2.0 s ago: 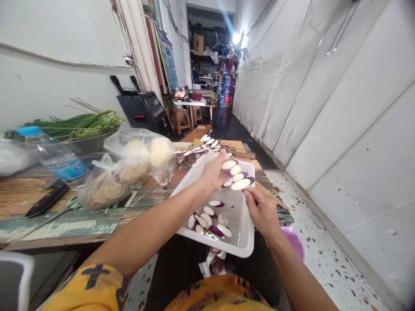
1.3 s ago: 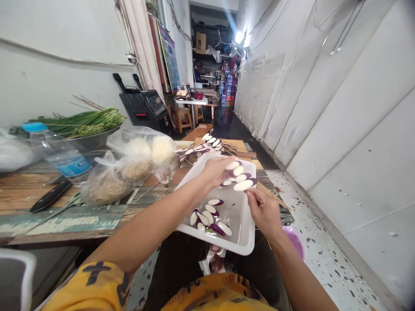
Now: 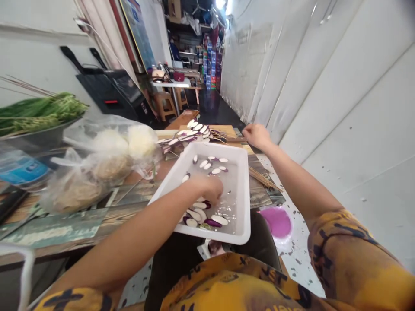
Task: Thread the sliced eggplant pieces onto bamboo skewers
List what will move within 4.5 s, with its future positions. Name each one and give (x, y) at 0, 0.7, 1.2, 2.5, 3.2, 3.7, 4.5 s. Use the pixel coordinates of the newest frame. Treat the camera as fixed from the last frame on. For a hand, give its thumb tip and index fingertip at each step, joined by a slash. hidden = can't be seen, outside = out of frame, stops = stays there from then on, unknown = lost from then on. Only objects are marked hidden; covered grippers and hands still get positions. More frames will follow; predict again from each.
bamboo skewer: hidden hidden (254, 170) (245, 167) (242, 174) (238, 171) (240, 177)
eggplant slice: hidden hidden (212, 160) (222, 181) (228, 162) (219, 152) (223, 151)
left hand: (216, 206)/(216, 202) (217, 185)/(220, 183) (213, 167)/(215, 165) (225, 179)/(227, 179) (231, 157)/(233, 159) (219, 151)/(223, 147) (221, 151)/(223, 149)
right hand: (244, 133)/(242, 136) (250, 165)/(252, 169) (256, 169)/(259, 172) (251, 176)/(247, 170) (246, 180)/(243, 177) (246, 182)/(239, 173) (249, 189)/(241, 180)

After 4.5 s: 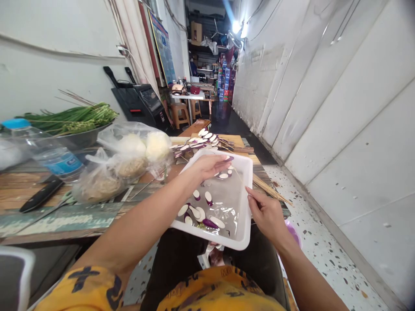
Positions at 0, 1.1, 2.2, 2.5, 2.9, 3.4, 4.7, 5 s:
bamboo skewer: (243, 184) (245, 185) (258, 179) (254, 189) (251, 192) (250, 191) (250, 195) (250, 195)
eggplant slice: (228, 159) (232, 159) (250, 172) (247, 183) (243, 185) (243, 185) (244, 189) (244, 189)
eggplant slice: hidden hidden (226, 176) (228, 173) (232, 166) (236, 170) (234, 164) (234, 165)
left hand: (227, 159)/(229, 157) (231, 159)/(233, 159) (224, 183)/(225, 183) (233, 177)/(234, 179) (234, 169)/(236, 166) (240, 174)/(242, 170) (234, 164)/(236, 166) (233, 165)/(235, 165)
right hand: (251, 197)/(243, 188) (252, 198)/(244, 188) (260, 185)/(255, 181) (257, 195)/(251, 191) (254, 197)/(248, 194) (253, 196)/(248, 194) (255, 201)/(248, 197) (255, 201)/(249, 197)

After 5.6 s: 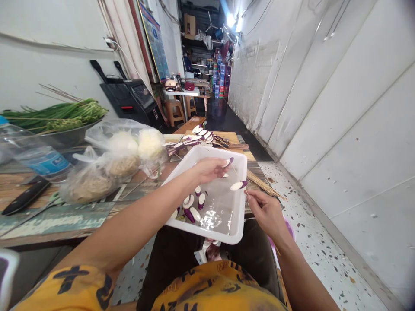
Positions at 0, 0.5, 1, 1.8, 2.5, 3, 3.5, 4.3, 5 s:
eggplant slice: (238, 185) (237, 182) (237, 182) (238, 188) (238, 186) (237, 183) (239, 178) (244, 175) (237, 175)
eggplant slice: (228, 162) (236, 176) (236, 175) (228, 163) (232, 163) (236, 171) stops
left hand: (229, 163)/(231, 163) (240, 173)/(240, 174) (239, 174)/(238, 174) (228, 162)/(230, 163) (231, 163)/(233, 164) (239, 170)/(237, 171) (239, 162)/(239, 168) (239, 162)/(234, 174) (241, 168)/(241, 171)
right hand: (250, 197)/(242, 193) (248, 193)/(242, 189) (248, 193)/(242, 189) (250, 200)/(243, 196) (250, 200)/(243, 195) (249, 196)/(242, 191) (249, 191)/(243, 185) (252, 186)/(245, 186) (248, 187)/(241, 181)

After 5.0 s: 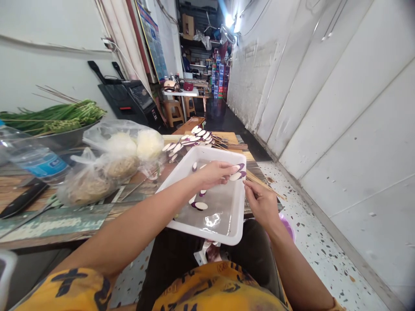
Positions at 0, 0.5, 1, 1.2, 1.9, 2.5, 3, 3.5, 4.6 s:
bamboo skewer: (244, 182) (242, 186) (242, 191) (242, 191) (242, 190) stops
eggplant slice: (237, 175) (235, 181) (236, 186) (236, 185) (236, 184) (235, 183) (236, 183) (236, 180) (239, 183)
eggplant slice: (236, 168) (231, 159) (227, 158) (226, 157) (231, 160) (230, 157) (230, 156) (233, 158) (234, 157)
left hand: (240, 168)/(240, 171) (232, 160)/(232, 162) (226, 157)/(228, 158) (226, 157)/(227, 158) (231, 160)/(232, 161) (230, 158)/(232, 159) (229, 157)/(231, 158) (232, 158)/(234, 160) (233, 157)/(235, 155)
right hand: (248, 187)/(241, 181) (248, 194)/(239, 187) (248, 199)/(240, 193) (248, 199)/(241, 193) (248, 198)/(240, 191) (248, 196)/(241, 189) (248, 197)/(241, 187) (248, 195)/(241, 185) (250, 199)/(244, 186)

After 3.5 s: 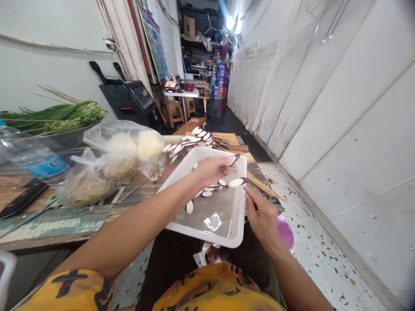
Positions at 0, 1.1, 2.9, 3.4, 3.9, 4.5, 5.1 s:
eggplant slice: (234, 159) (235, 158) (238, 166) (238, 166) (238, 170) (236, 176) (236, 181)
eggplant slice: hidden hidden hidden hidden (224, 174) (226, 165) (225, 161)
left hand: (233, 160)/(235, 161) (233, 158)/(236, 157) (242, 163)/(242, 166) (224, 171)/(226, 172) (229, 179)/(226, 185) (225, 165)/(227, 163) (225, 163)/(226, 161)
right hand: (249, 196)/(242, 186) (251, 201)/(245, 188) (249, 195)/(245, 185) (250, 186)/(243, 180) (250, 192)/(244, 185) (249, 195)/(242, 191) (250, 200)/(243, 195)

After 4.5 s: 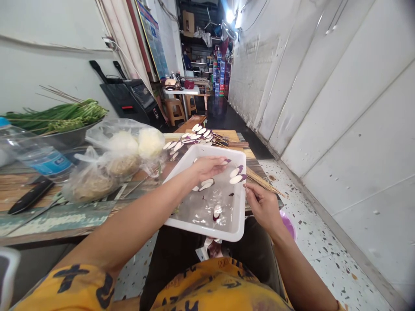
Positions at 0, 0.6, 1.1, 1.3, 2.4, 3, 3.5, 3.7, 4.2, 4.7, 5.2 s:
eggplant slice: (225, 162) (224, 157) (227, 157) (228, 158) (226, 160) (228, 159) (228, 160) (230, 161) (232, 161) (232, 161) (236, 165)
left hand: (225, 161)/(226, 159) (224, 159)/(226, 158) (226, 158)/(227, 158) (226, 159)/(228, 158) (232, 162)/(231, 163) (228, 159)/(230, 161) (228, 161)/(231, 162) (230, 161)/(232, 163) (235, 159)/(235, 164) stops
right hand: (248, 190)/(241, 186) (249, 196)/(242, 191) (248, 196)/(241, 191) (248, 197)/(242, 191) (251, 197)/(244, 190) (250, 198)/(243, 192) (250, 199)/(244, 192) (250, 199)/(243, 193) (251, 197)/(243, 190) (250, 198)/(242, 190) (252, 190)/(243, 184)

